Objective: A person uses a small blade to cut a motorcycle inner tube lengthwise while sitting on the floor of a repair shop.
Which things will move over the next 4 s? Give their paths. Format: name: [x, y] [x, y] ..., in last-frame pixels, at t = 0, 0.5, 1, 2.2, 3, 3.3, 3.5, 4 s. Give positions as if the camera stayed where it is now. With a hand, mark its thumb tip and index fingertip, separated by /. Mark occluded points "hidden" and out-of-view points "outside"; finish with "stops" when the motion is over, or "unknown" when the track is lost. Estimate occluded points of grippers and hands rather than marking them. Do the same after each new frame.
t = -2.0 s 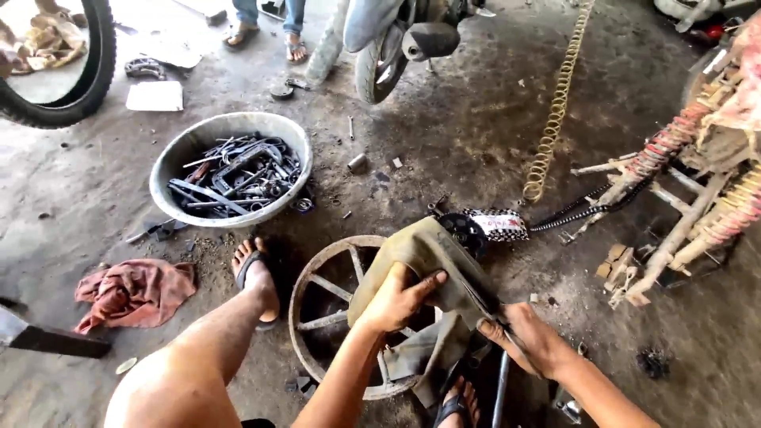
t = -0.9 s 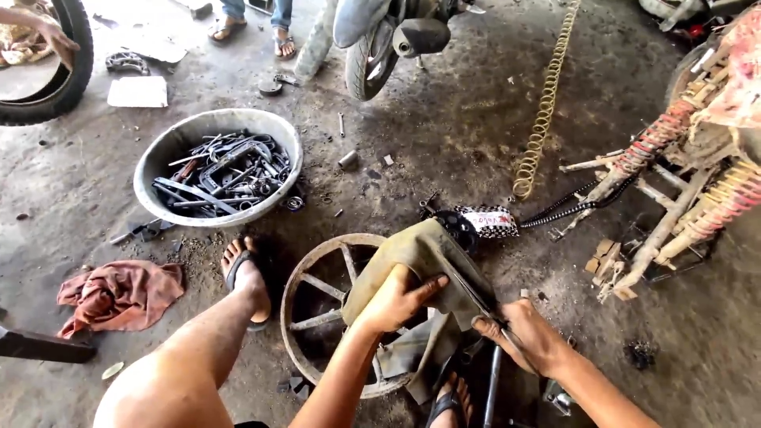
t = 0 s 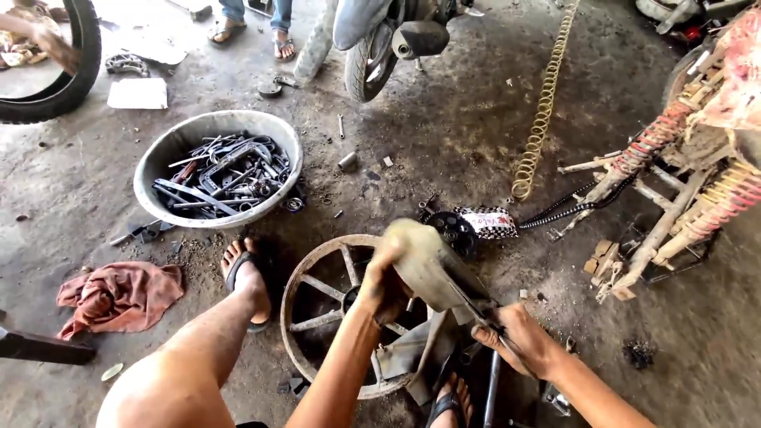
olive-gray rubber inner tube: [433, 269] [417, 250] [420, 255] [423, 262] [421, 262] [425, 264] [428, 264] [431, 267]
left hand: [403, 247]/[418, 238] [413, 249]/[413, 237] [412, 249]/[409, 244] [429, 275]/[421, 260] [435, 282]/[429, 270] [443, 286]/[437, 264] [442, 287]/[436, 269] [449, 295]/[442, 286]
right hand: [477, 334]/[504, 338] [475, 326]/[488, 331] [479, 327]/[494, 336] [477, 327]/[503, 332] [477, 327]/[503, 334] [480, 324]/[508, 329] [477, 324]/[507, 333] [480, 326]/[511, 328]

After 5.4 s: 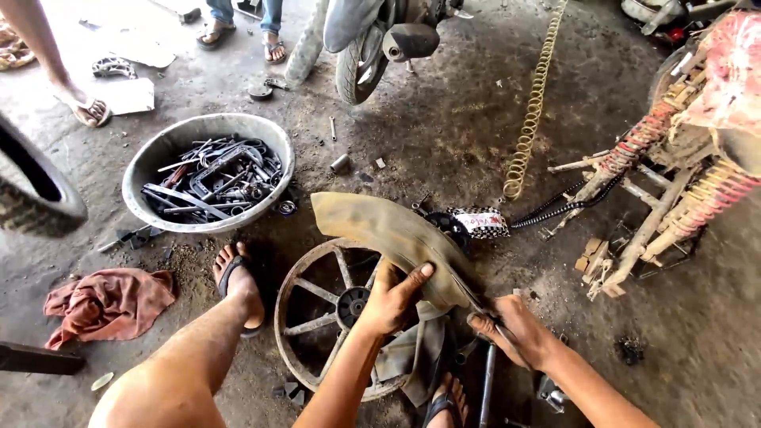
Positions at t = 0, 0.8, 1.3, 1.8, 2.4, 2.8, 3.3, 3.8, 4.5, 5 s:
olive-gray rubber inner tube: [422, 257] [424, 260] [428, 265] [425, 264] [426, 262] [426, 267] [433, 272] [436, 277] [437, 276] [432, 289]
left hand: [426, 270]/[424, 258] [440, 284]/[435, 269] [447, 294]/[441, 279] [426, 277]/[425, 261] [431, 274]/[434, 262] [441, 284]/[437, 269] [425, 267]/[430, 268] [425, 268]/[433, 272] [440, 284]/[446, 287] [421, 266]/[424, 267]

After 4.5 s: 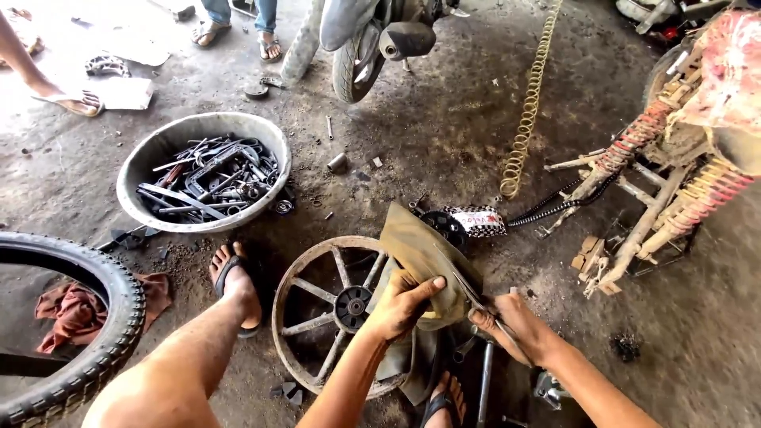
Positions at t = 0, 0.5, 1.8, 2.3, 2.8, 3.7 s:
olive-gray rubber inner tube: [435, 276] [430, 289] [434, 293] [433, 304] [435, 310] [434, 314]
left hand: [438, 283]/[444, 287] [420, 266]/[422, 266] [431, 271]/[424, 282] [435, 283]/[428, 293] [439, 293]/[432, 299] [435, 284]/[418, 303]
right hand: [476, 319]/[490, 329] [470, 325]/[495, 334] [463, 318]/[478, 332] [464, 318]/[480, 332] [462, 321]/[479, 335] [458, 320]/[466, 333]

